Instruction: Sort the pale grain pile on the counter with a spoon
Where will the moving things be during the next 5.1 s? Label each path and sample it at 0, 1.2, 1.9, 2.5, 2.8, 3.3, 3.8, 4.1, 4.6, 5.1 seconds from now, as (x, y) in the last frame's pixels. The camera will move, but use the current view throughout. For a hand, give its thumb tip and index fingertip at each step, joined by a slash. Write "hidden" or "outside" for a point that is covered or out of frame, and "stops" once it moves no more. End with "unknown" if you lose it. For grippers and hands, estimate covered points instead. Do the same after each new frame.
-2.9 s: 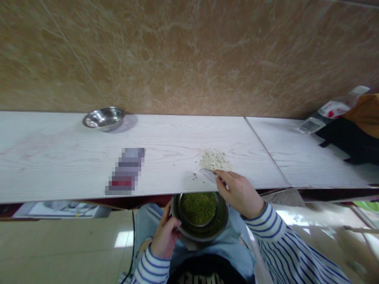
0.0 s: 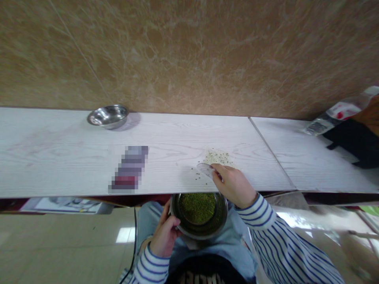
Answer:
steel bowl of green mung beans: (198, 213) (200, 214) (204, 215) (198, 213) (195, 212) (188, 213) (187, 215) (191, 215) (207, 216) (208, 214)
clear plastic spoon: (205, 168) (195, 181) (217, 175) (204, 160) (200, 164) (186, 171) (185, 194) (206, 186) (230, 187) (223, 173)
left hand: (179, 220)/(173, 197) (181, 220)/(176, 197) (185, 221)/(179, 198) (178, 219)/(172, 197) (175, 217)/(170, 196) (168, 219)/(162, 197) (166, 224)/(162, 200) (175, 227)/(169, 203) (187, 223)/(181, 199) (190, 219)/(182, 197)
right hand: (215, 172)/(210, 167) (209, 184)/(202, 181) (228, 186)/(223, 179) (210, 165)/(208, 162) (208, 169)/(205, 165) (195, 174)/(193, 171) (200, 194)/(195, 193) (222, 190)/(216, 185) (246, 192)/(238, 186) (236, 174)/(230, 171)

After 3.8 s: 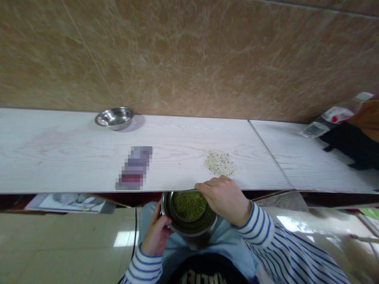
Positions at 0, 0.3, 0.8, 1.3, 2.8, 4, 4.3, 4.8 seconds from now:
steel bowl of green mung beans: (189, 211) (194, 212) (209, 213) (210, 211) (212, 212) (214, 213) stops
clear plastic spoon: (189, 190) (209, 183) (230, 184) (224, 171) (224, 166) (224, 174) (237, 171) (238, 173)
left hand: (171, 219)/(166, 197) (179, 222)/(172, 200) (190, 218)/(184, 197) (193, 215)/(185, 195) (195, 216)/(187, 195) (196, 218)/(189, 197) stops
right hand: (203, 190)/(198, 189) (224, 186)/(217, 182) (245, 188)/(238, 184) (236, 173)/(231, 170) (239, 169)/(232, 167) (241, 178)/(233, 175) (251, 177)/(245, 173) (252, 181)/(245, 176)

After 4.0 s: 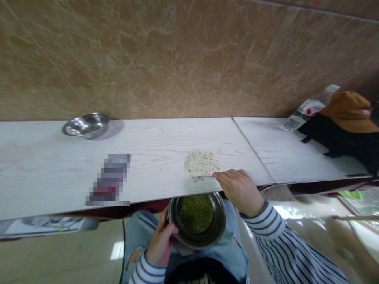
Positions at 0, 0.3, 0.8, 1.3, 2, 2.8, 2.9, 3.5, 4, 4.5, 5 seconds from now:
clear plastic spoon: (204, 177) (217, 172) (218, 175) (217, 182) (211, 181) (204, 182) (204, 182) (207, 174) (206, 179) stops
right hand: (220, 179)/(214, 176) (231, 177)/(225, 173) (231, 181)/(226, 177) (231, 187)/(225, 182) (225, 186)/(219, 182) (219, 187)/(213, 183) (219, 187)/(213, 182) (220, 180)/(214, 174) (220, 184)/(215, 180) (224, 187)/(217, 183) (223, 184)/(217, 180)

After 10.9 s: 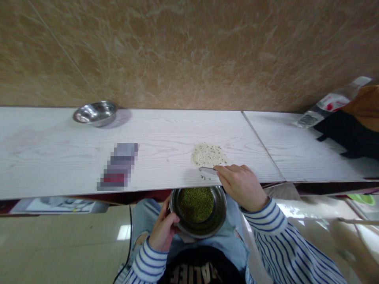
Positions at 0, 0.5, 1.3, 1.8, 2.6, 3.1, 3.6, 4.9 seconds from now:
clear plastic spoon: (207, 169) (206, 171) (210, 189) (225, 180) (240, 161) (234, 147) (226, 144) (209, 151)
right hand: (221, 174)/(215, 169) (220, 176)/(214, 173) (224, 197)/(217, 191) (238, 189)/(234, 182) (248, 168)/(244, 164) (241, 151)/(237, 148) (233, 145)/(230, 147) (219, 155)/(214, 153)

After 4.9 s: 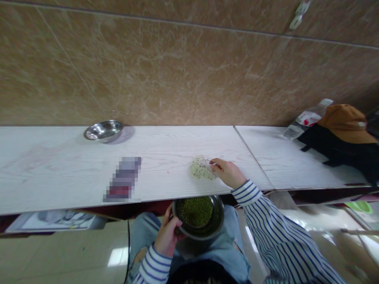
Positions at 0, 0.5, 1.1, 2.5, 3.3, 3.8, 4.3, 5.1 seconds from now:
clear plastic spoon: (205, 163) (201, 170) (199, 176) (205, 168) (206, 176) (209, 183) (211, 189) (214, 181)
right hand: (213, 166)/(209, 164) (209, 171)/(206, 169) (208, 176)/(203, 174) (214, 169)/(210, 166) (216, 181)/(213, 178) (221, 187)/(216, 183) (223, 194)/(218, 190) (225, 185)/(220, 181)

